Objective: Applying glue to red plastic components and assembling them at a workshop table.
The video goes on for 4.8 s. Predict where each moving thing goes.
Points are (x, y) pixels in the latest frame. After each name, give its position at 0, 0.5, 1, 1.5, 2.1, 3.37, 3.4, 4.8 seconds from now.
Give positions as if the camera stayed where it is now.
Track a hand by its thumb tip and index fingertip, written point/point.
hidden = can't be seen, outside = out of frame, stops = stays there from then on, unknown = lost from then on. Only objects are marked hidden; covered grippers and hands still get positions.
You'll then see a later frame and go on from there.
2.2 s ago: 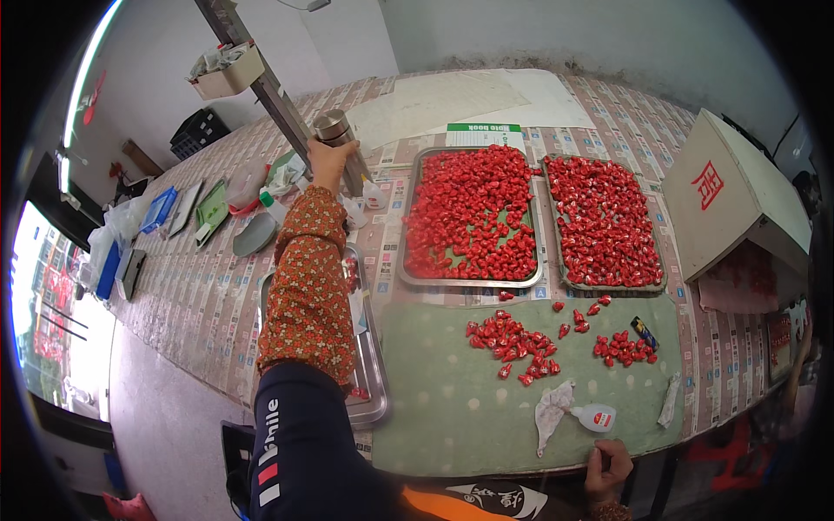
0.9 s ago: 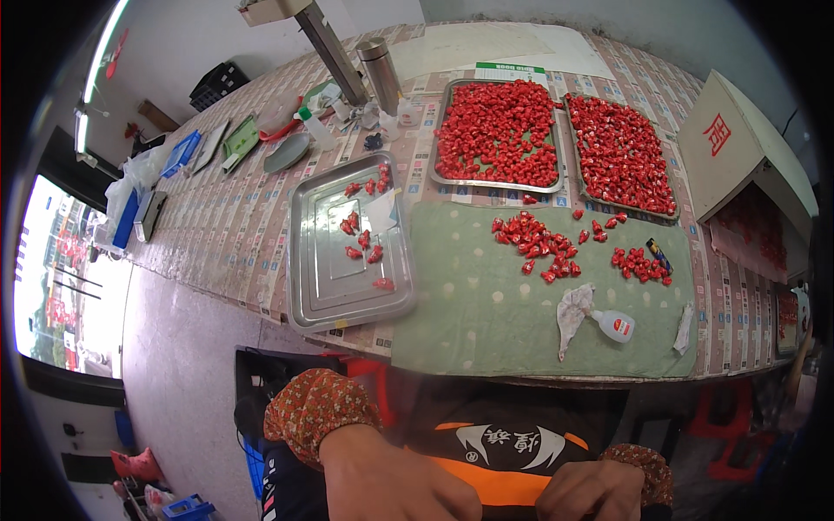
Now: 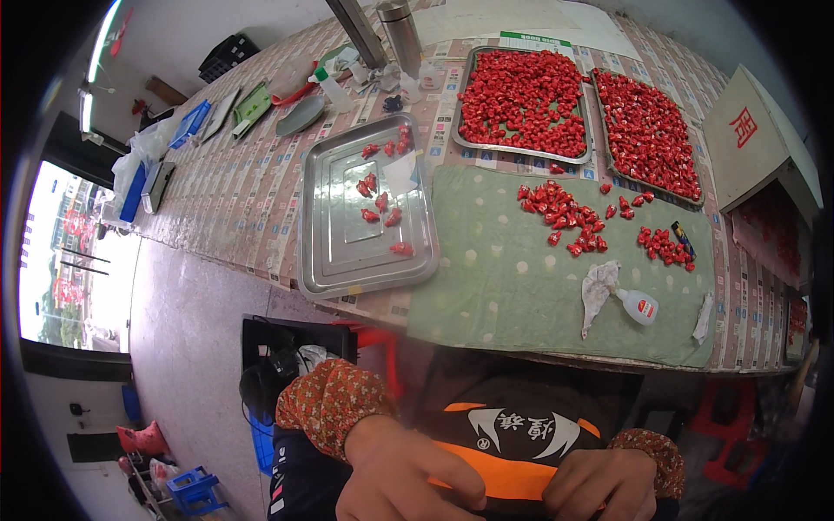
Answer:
white glue bottle: (639, 306) (639, 306) (639, 306) (639, 306) (639, 306) (639, 306) (639, 306) (634, 369)
assembled red plastic piece: (401, 249) (401, 249) (401, 249) (401, 249) (400, 241) (357, 224) stops
left hand: outside outside outside outside (396, 243)/(408, 226) (530, 242)/(520, 243) (535, 238)/(528, 237) (556, 306)/(571, 313)
right hand: outside outside (635, 500)/outside (607, 499)/(593, 498) (627, 412)/(623, 396) (670, 333)/(671, 320) (672, 331)/(675, 316) (620, 381)/(636, 350)

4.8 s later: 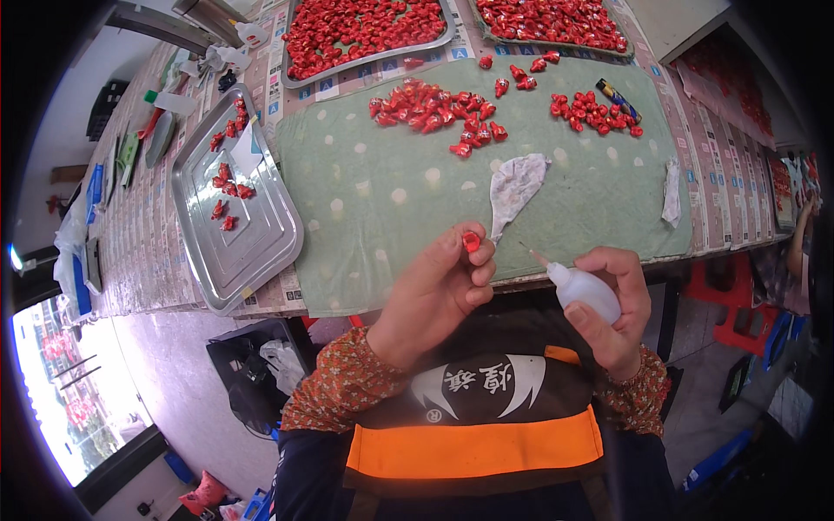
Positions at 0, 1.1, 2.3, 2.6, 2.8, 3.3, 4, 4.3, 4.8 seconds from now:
white glue bottle: (584, 292) (555, 324) (562, 321) (565, 323) (564, 325) (565, 326) (578, 305) (569, 228) (561, 220)
red plastic cone: (470, 241) (490, 275) (499, 277) (498, 276) (497, 276) (494, 278) (487, 273) (470, 256) (470, 247)
left hand: (450, 234)/(477, 236) (472, 270)/(496, 270) (479, 272)/(501, 275) (483, 274)/(497, 271) (482, 276)/(495, 265) (482, 280)/(492, 265) (470, 270)/(487, 262) (450, 250)/(471, 251) (451, 239)/(471, 241)
right hand: (568, 309)/(583, 262) (537, 325)/(550, 300) (543, 321)/(559, 296) (545, 323)/(562, 299) (543, 324)/(561, 301) (543, 326)/(561, 304) (553, 313)/(573, 280) (557, 235)/(565, 208) (588, 154)/(592, 141)

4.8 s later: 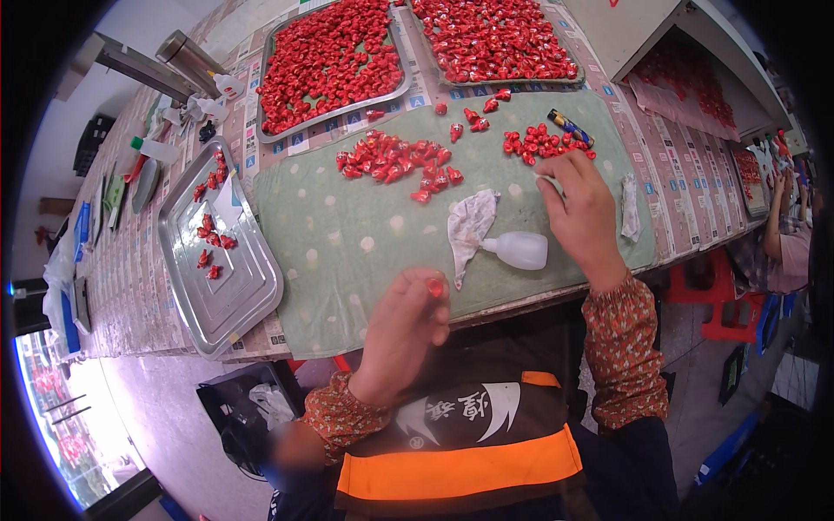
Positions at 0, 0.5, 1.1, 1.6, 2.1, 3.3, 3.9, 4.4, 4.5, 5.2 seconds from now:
red plastic cone: (435, 287) (435, 282) (446, 297) (451, 308) (457, 311) (461, 317) (452, 311) (451, 315) stops
small red plastic cap: hidden (523, 164) (451, 301) (456, 309) (465, 312) (469, 314) (460, 312) stops
left hand: (416, 280)/(436, 280) (416, 279)/(438, 278) (433, 297)/(451, 287) (443, 312)/(451, 300) (448, 310)/(453, 305) (458, 314)/(461, 311) (448, 316)/(450, 313) (448, 323)/(448, 311) stops
right hand: (543, 185)/(546, 172) (536, 174)/(537, 166) (475, 311)/(472, 294) (473, 316)/(472, 307) (479, 316)/(479, 303) (481, 318)/(480, 316) (471, 319)/(474, 315) (474, 316)/(473, 304) (474, 314)/(473, 297) (470, 313)/(477, 305)

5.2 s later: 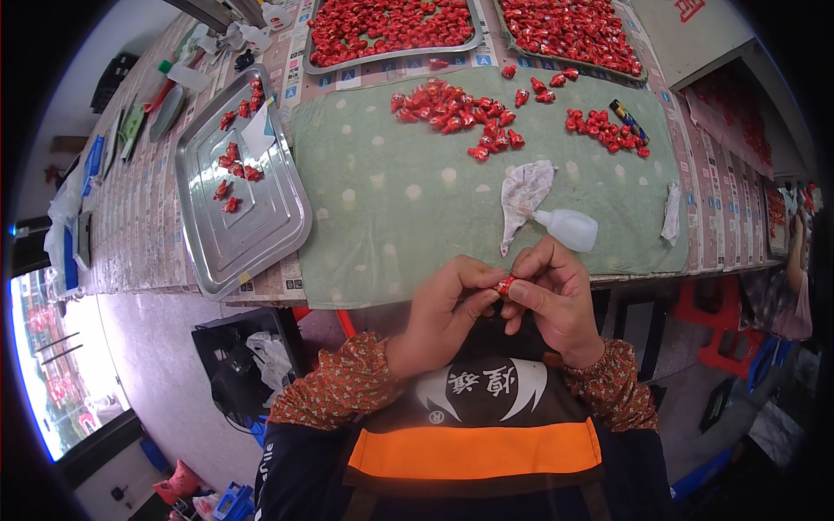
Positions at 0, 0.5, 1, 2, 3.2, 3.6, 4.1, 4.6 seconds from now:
white glue bottle: (571, 228) (571, 228) (570, 226) (590, 289) (561, 320) stops
red plastic cone: (503, 285) (417, 229) (404, 224) (377, 213) stops
small red plastic cap: (511, 284) (432, 231) (418, 224) (390, 210) stops
red plastic cone: (478, 154) (478, 154) (478, 154) (493, 237) (490, 272) stops
left hand: (489, 296)/(497, 277) (412, 238)/(414, 225) (421, 203)/(421, 176) (484, 230)/(500, 235) (471, 262)/(496, 271) unknown
right hand: (516, 283)/(523, 277) (517, 264)/(509, 258) (570, 247)/(578, 229) (572, 304)/(588, 263) (540, 327)/(555, 300) stops

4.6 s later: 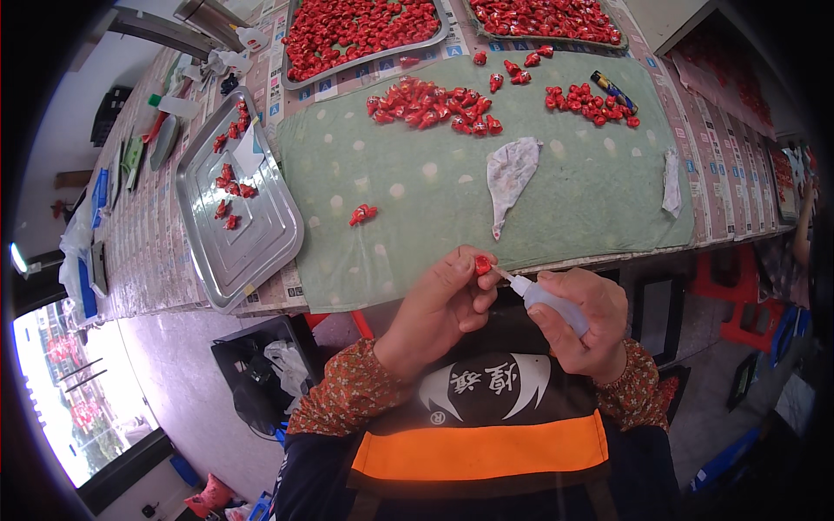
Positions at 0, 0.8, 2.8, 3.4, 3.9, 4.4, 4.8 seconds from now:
white glue bottle: (554, 306) (555, 309) (561, 209) stops
small red plastic cap: hidden hidden hidden (614, 150) (614, 150) (605, 152) (575, 188)
left hand: (464, 257)/(486, 264) (463, 257)/(477, 261) (463, 244)/(478, 245) (464, 243)/(481, 246) (464, 246)/(480, 246) (467, 246)/(484, 247) (472, 251)/(488, 249)
right hand: (534, 309)/(548, 284) (537, 311)/(549, 286) (600, 127)/(609, 122) (629, 152)/(627, 139) (628, 160)/(621, 142) (614, 161)/(616, 151) (588, 204)/(591, 190)

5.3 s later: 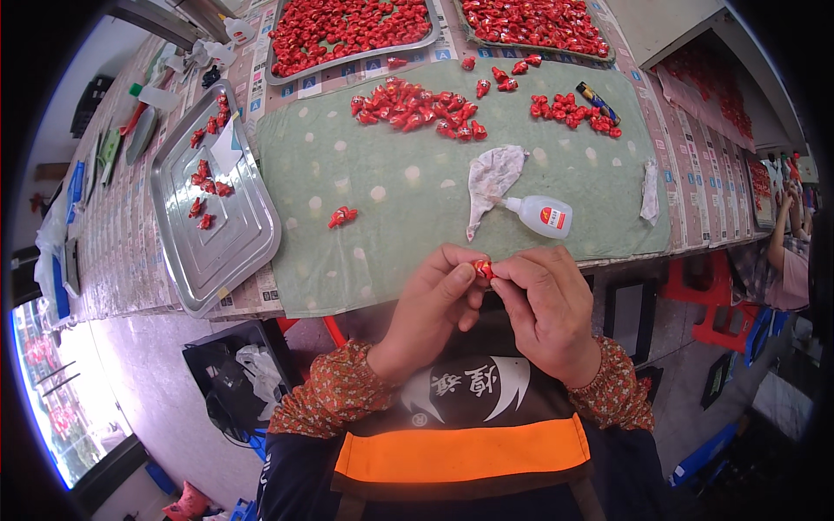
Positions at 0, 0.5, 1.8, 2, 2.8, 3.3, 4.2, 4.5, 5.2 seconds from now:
red plastic cone: (480, 268) (480, 274) (484, 284) (484, 285) (484, 282) (480, 280) (482, 286) (432, 265) hidden
small red plastic cap: (487, 271) (487, 276) (491, 284) (491, 284) (492, 281) (489, 287) (493, 285) (447, 267) hidden
left hand: (463, 264)/(478, 262) (468, 273)/(475, 270) (474, 291)/(477, 278) (474, 290)/(477, 278) (470, 286)/(477, 274) (470, 281)/(480, 270) (475, 293)/(484, 278) (430, 281)/(432, 258) (415, 214)/(417, 192)
right hand: (506, 283)/(508, 267) (498, 286)/(501, 280) (494, 295)/(510, 288) (495, 295)/(511, 288) (496, 294)/(511, 286) (499, 300)/(507, 295) (496, 292)/(511, 289) (476, 284)/(484, 280) (552, 232)/(564, 220)

